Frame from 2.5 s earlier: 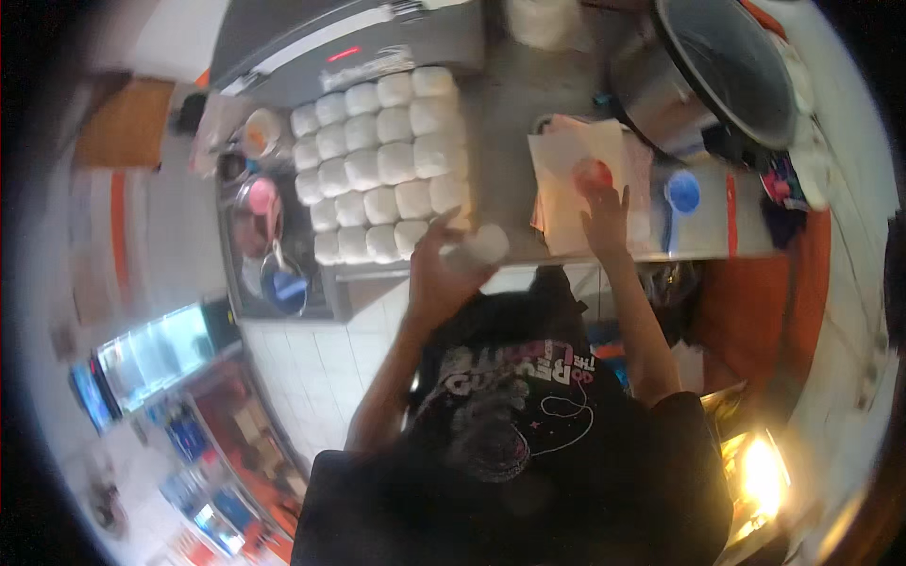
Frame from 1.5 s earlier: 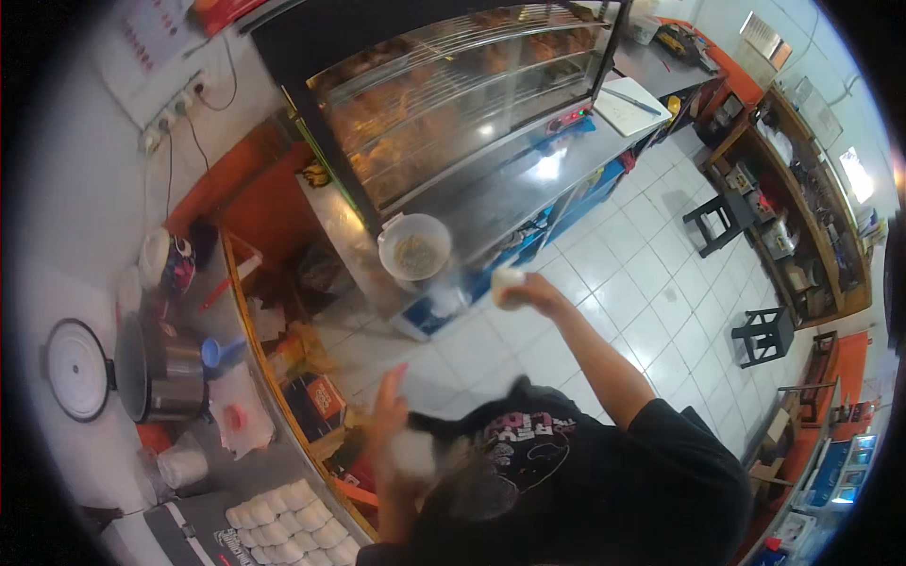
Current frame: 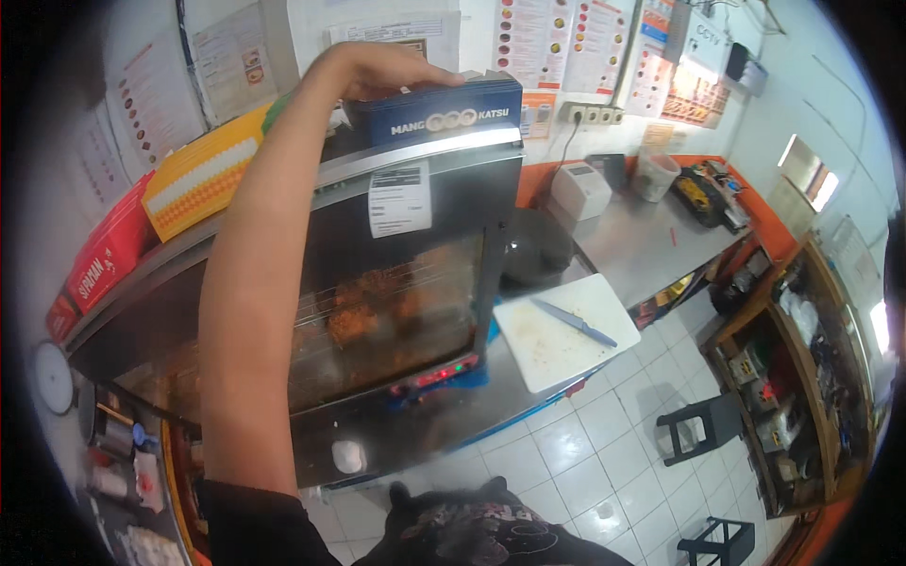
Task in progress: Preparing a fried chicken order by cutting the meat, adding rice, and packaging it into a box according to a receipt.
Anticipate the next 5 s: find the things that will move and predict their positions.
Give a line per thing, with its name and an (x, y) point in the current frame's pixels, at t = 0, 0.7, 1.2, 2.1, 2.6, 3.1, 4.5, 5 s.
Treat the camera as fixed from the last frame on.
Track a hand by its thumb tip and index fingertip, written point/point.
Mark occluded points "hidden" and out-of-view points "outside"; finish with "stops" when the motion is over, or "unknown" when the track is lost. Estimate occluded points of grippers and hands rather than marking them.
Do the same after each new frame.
wrapped white rice ball: (347, 456) (347, 456) (347, 456) (347, 456) (347, 456) (347, 456) (350, 450) (405, 439)
blue and white takeaway box: (442, 113) outside (703, 396) (628, 424) (596, 445) (492, 450) (450, 411) (428, 407)
left hand: (463, 76)/(444, 98) outside (650, 457)/(668, 428) (572, 413)/(587, 374) (510, 459)/(517, 430) (472, 428)/(488, 419) (379, 459)/(352, 428) (420, 454)/(400, 428)
right hand: (549, 521)/(545, 522) (618, 433)/(615, 428) (654, 428)/(643, 407) (589, 450)/(604, 413) (629, 432)/(623, 406) (516, 477)/(522, 446) (472, 448)/(472, 442) (452, 436)/(445, 438)

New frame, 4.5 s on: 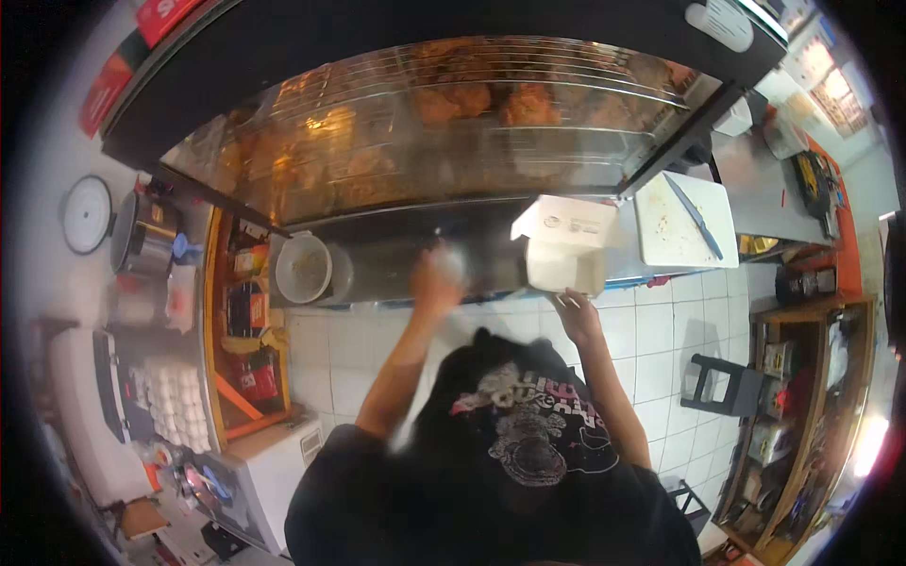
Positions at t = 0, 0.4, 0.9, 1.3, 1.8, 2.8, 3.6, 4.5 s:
wrapped white rice ball: (447, 263) (518, 265) (525, 258) (530, 253) stops
blue and white takeaway box: (565, 250) (547, 238) (536, 237) (542, 241) stops
left hand: (472, 281)/(454, 240) (524, 287)/(512, 252) (515, 273)/(498, 242) (544, 349)/(520, 329) (569, 359)/(555, 345) (631, 307)/(643, 298) (640, 294)/(645, 281) (590, 118)/(620, 92)
right hand: (567, 298)/(567, 292) (553, 279)/(542, 279) (637, 233)/(630, 235) (581, 144)/(579, 137) (620, 138)/(623, 137) (665, 240)/(636, 230) (694, 236)/(622, 197) (697, 189)/(682, 175)

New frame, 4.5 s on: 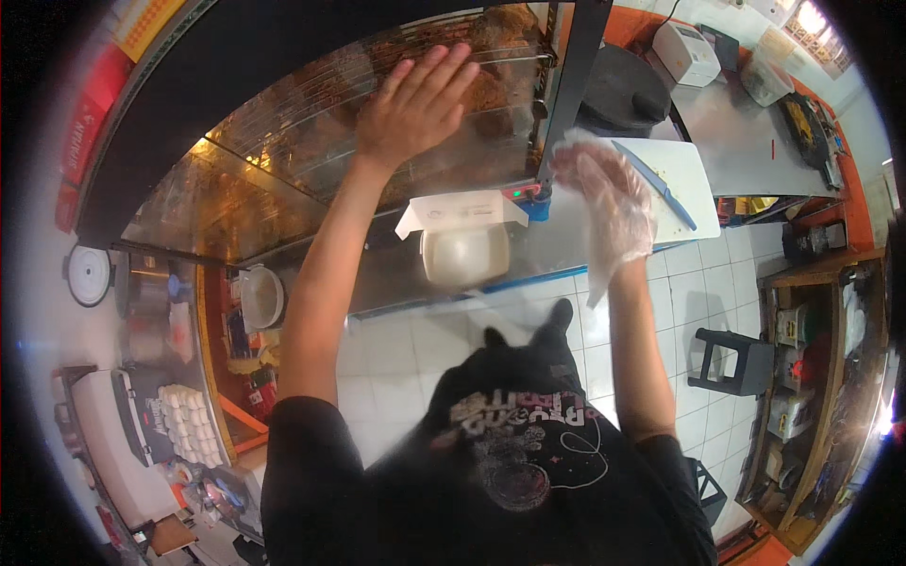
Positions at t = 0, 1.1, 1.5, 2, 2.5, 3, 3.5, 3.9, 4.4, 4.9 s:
fried chicken portion: hidden (476, 32) (479, 43) (624, 159) (620, 203) (642, 208) (641, 201) (647, 201) (646, 193) (646, 193)
blue kitchen knife: (657, 185) (657, 185) (657, 185) (657, 185) (657, 185) (657, 185) (640, 165) (651, 177) (652, 208) (634, 200)
sliding glass warmer door: (418, 113) (322, 153) (315, 155) (292, 164) (396, 152) hidden hidden hidden hidden hidden
left hand: (457, 106)/(472, 68) (391, 314)/(364, 293) (342, 159)/(292, 137) (370, 123)/(296, 111) (526, 108)/(482, 62) (628, 232)/(617, 222) (611, 216)/(618, 193) (622, 218)/(623, 202) (621, 190)/(614, 197) (608, 181)/(597, 184)
right hand: (587, 158)/(577, 143) (479, 38)/(504, 4) (475, 63)/(488, 23) (615, 176)/(629, 156) (616, 202)/(622, 209) (643, 219)/(640, 208) (646, 205)/(642, 194) (663, 216)/(659, 211) (658, 240)/(661, 248) (649, 230)/(645, 227)

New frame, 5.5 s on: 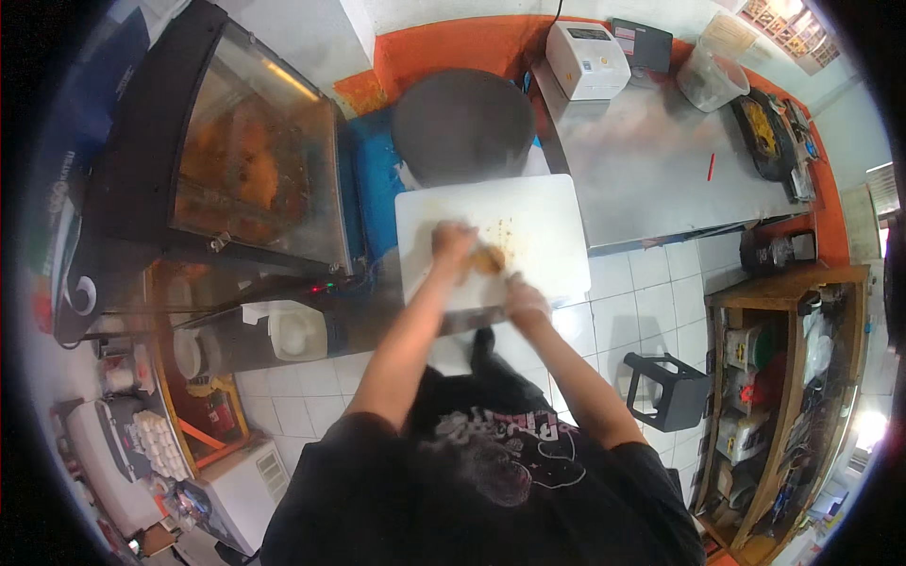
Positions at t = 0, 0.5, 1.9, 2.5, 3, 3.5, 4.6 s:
fried chicken portion: (486, 260) (486, 260) (486, 260) (447, 259) (455, 249) (292, 350) (242, 363)
blue kitchen knife: (493, 263) (487, 252) (468, 251) (516, 243) stops
left hand: (479, 232)/(470, 236) (470, 221)/(463, 228) (430, 245)/(428, 248) (397, 366)/(398, 363) (364, 397)/(363, 388) (330, 412)/(327, 402) (362, 280)/(333, 247)
right hand: (511, 290)/(517, 284) (508, 283)/(511, 275) (503, 289)/(511, 284) (444, 261)/(458, 236) (468, 248)/(466, 235) (319, 340)/(309, 325) (362, 378)/(365, 351)

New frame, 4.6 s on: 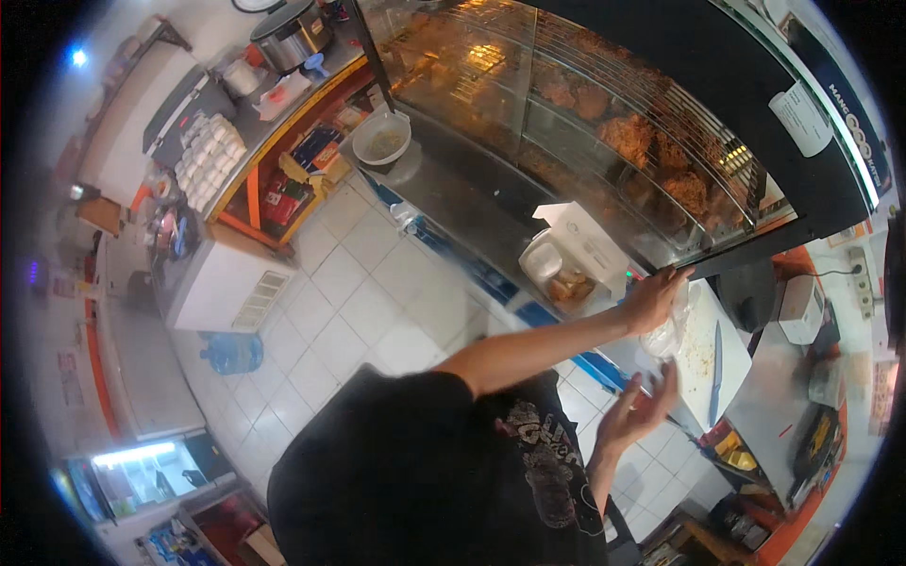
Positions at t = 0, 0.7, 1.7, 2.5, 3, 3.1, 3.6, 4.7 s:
blue and white takeaway box: (569, 260) (569, 260) (468, 274) (489, 228) (488, 230) (489, 228) (477, 249) (716, 453)
sliding glass warmer door: (559, 113) (548, 140) (562, 131) (592, 128) (592, 128) (592, 128) (592, 128) hidden
white paper receipt: (801, 120) (801, 120) (801, 120) (801, 120) (801, 120) (801, 120) (801, 120) (739, 549)
left hand: (670, 304)/(685, 268) (664, 190)/(647, 138) (434, 248)/(437, 238) (451, 224)/(445, 218) (453, 219)/(449, 221) (451, 220)/(447, 224) (434, 248)/(437, 248) (724, 430)/(716, 427)
right hand: (648, 373)/(676, 360) (680, 295)/(690, 291) (605, 188)/(586, 170) (581, 259)/(577, 258) (581, 249)/(575, 252) (584, 250)/(577, 253) (757, 235)/(757, 236) (718, 554)/(738, 550)

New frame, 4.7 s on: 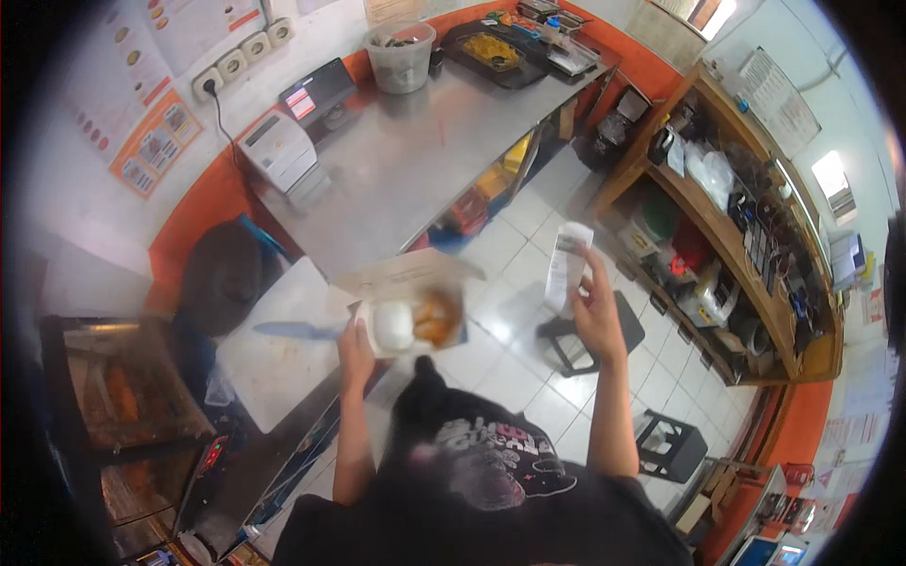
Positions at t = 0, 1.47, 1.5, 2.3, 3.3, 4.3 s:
blue and white takeaway box: (411, 304) (442, 135) (446, 125) (451, 101) stops
white paper receipt: (568, 265) (484, 122) (485, 121) (481, 115) stops
black mesh food cover: (494, 52) (494, 52) (494, 52) (494, 52) (485, 61) outside
small clear bag of greens: hidden hidden hidden (379, 59) (443, 116) (443, 116)
left hand: (361, 321)/(367, 321) (437, 144)/(429, 153) (435, 131)/(429, 139) (382, 45)/(380, 47) (508, 98)/(497, 97) (471, 11)/(464, 15)
right hand: (573, 292)/(581, 246) (483, 131)/(478, 124) (485, 131)/(482, 125) (541, 121)/(538, 123) (536, 85)/(528, 86) (498, 66)/(496, 66)

